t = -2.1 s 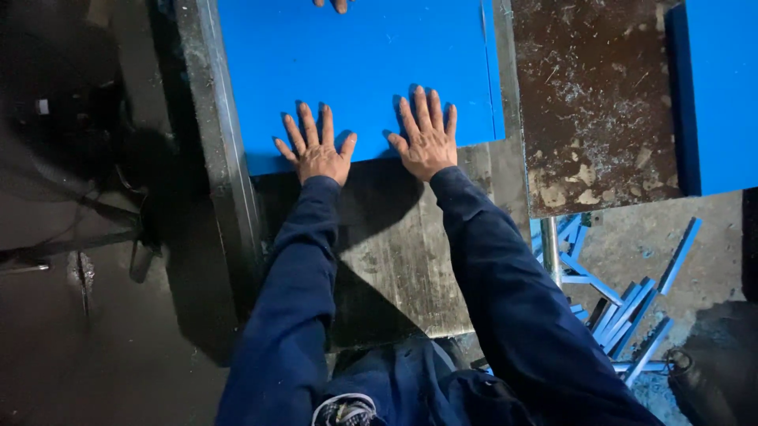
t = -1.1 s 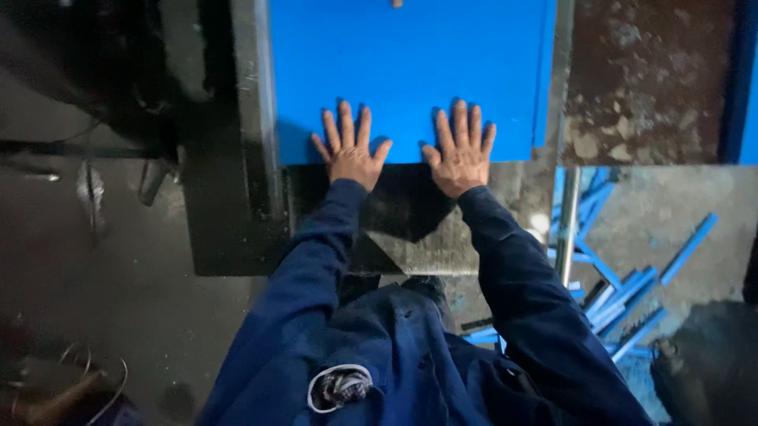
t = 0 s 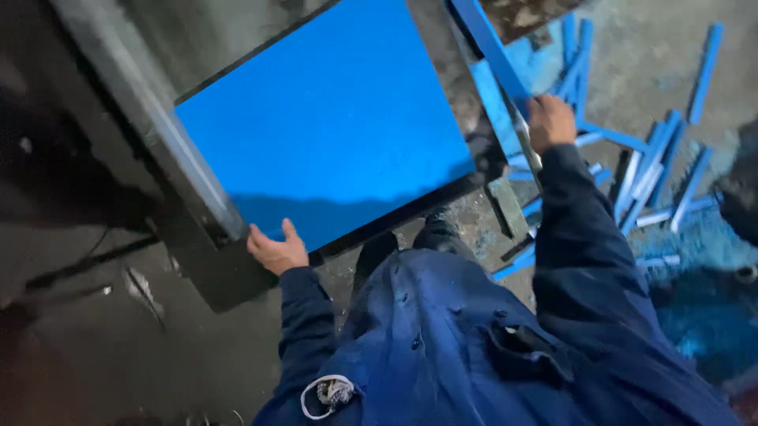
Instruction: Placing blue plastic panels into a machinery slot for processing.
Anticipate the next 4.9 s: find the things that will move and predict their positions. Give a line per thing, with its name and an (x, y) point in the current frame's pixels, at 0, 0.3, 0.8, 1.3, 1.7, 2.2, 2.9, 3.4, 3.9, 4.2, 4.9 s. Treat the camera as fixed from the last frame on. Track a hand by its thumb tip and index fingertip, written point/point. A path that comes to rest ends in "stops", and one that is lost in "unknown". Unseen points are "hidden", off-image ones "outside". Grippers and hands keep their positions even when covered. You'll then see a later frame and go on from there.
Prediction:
short blue plastic panel: (326, 128) (334, 128) (343, 137) (380, 175) (421, 173) outside outside outside hidden hidden hidden
narrow blue plastic strip: (494, 53) (597, 176) (598, 197) (598, 197) (598, 197) (598, 197) (598, 197) (598, 197) (598, 197) hidden hidden
left hand: (286, 221)/(253, 223) (284, 224)/(250, 224) (286, 230)/(246, 231) (309, 248)/(282, 245) (315, 232)/(304, 237) (499, 53)/(479, 59) (474, 206)/(477, 200) (427, 272)/(424, 268) outside outside outside
right hand: (533, 101)/(536, 103) (560, 177)/(576, 172) (461, 162)/(476, 161) (507, 209)/(507, 208) (563, 194)/(556, 199) (747, 44)/(741, 43) (499, 322)/(508, 333) (415, 393)/(421, 397) outside outside outside

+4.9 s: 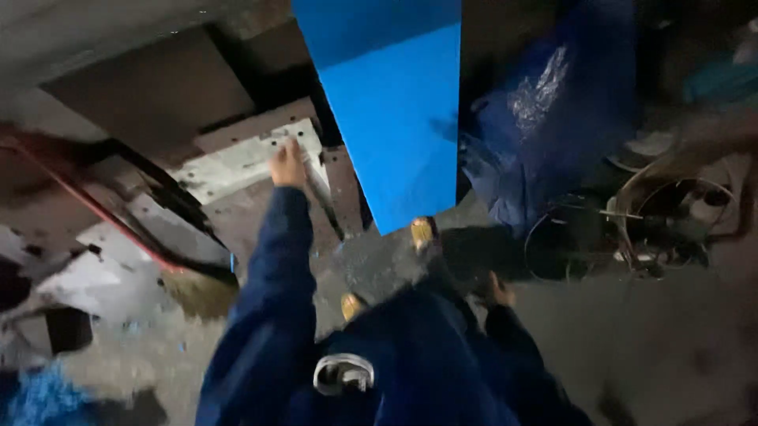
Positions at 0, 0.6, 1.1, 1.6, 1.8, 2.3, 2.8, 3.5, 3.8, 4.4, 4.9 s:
long blue plastic panel: (391, 101) (391, 101) (391, 101) (440, 2) (428, 9) outside (487, 190) (357, 347) (370, 366) (374, 388) outside
left hand: (290, 143)/(297, 145) (320, 26)/(316, 40) (314, 14)/(307, 23) outside (283, 1)/outside (314, 43)/(319, 42) (344, 240)/(347, 227) outside outside outside outside
right hand: (494, 279)/(498, 280) (552, 247)/(548, 256) (535, 186)/(536, 178) outside outside outside (593, 129)/(570, 130) (440, 261)/(437, 269) (434, 289)/(431, 300) (436, 314)/(436, 319) (323, 410)/(337, 391)

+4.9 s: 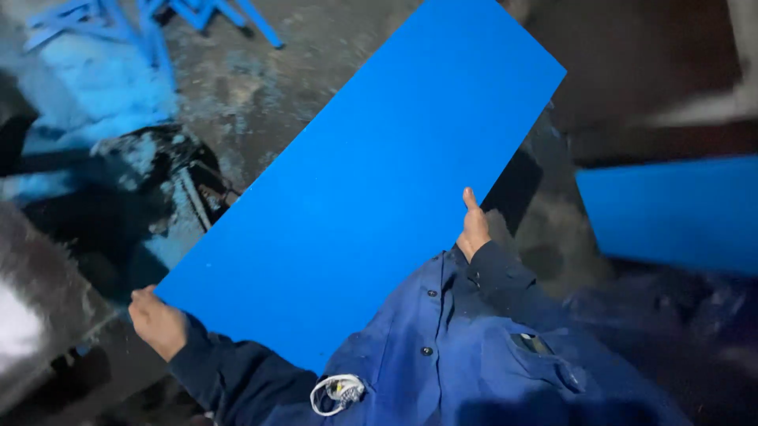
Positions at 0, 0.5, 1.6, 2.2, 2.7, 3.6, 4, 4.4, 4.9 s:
long blue plastic panel: (373, 195) (157, 184) outside outside outside outside stops
left hand: (140, 295)/(152, 290) outside (79, 271)/(110, 273) (27, 161)/(60, 185) outside/(17, 181) (93, 288)/(105, 302) (97, 290)/(123, 308) (79, 287)/(96, 302) (82, 292)/(69, 310)
right hand: (468, 192)/(465, 191) (243, 96)/(248, 108) outside outside outside (100, 46)/(94, 14) (8, 104)/outside (2, 217)/outside (53, 251)/(26, 268)

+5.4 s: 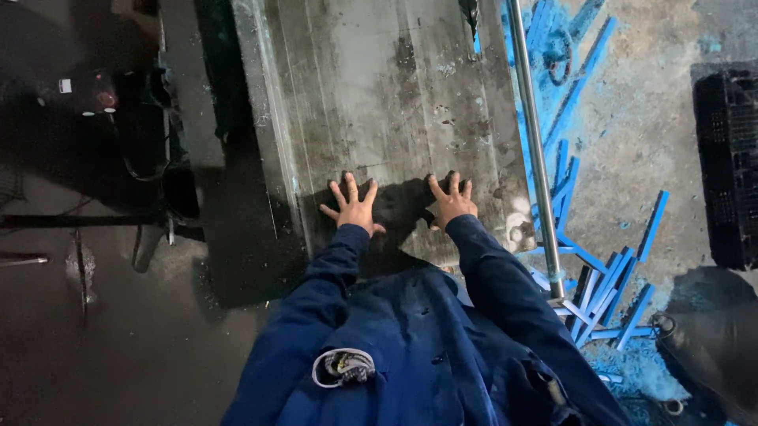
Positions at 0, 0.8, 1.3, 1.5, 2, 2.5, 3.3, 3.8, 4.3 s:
right hand: (433, 230)/(431, 176) (432, 230)/(430, 176) (430, 231)/(429, 177) (429, 230)/(429, 178) (429, 211)/(429, 181) (429, 198)/(425, 181) (431, 199)/(428, 181) (436, 206)/(432, 181) (433, 226)/(431, 179)

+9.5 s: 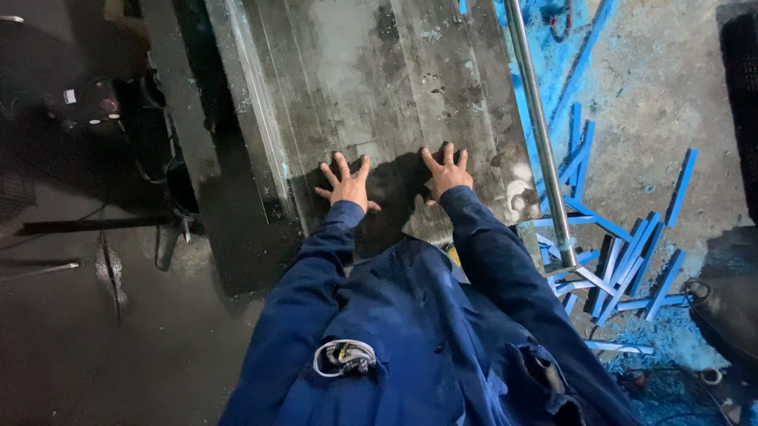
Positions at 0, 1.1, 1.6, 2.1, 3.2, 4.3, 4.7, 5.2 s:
left hand: (378, 212)/(366, 158) (379, 212)/(366, 157) (377, 210)/(365, 157) (368, 76)/(345, 43) (358, 14)/outside (369, 69)/(347, 45) (374, 88)/(354, 63) (378, 112)/(358, 89)

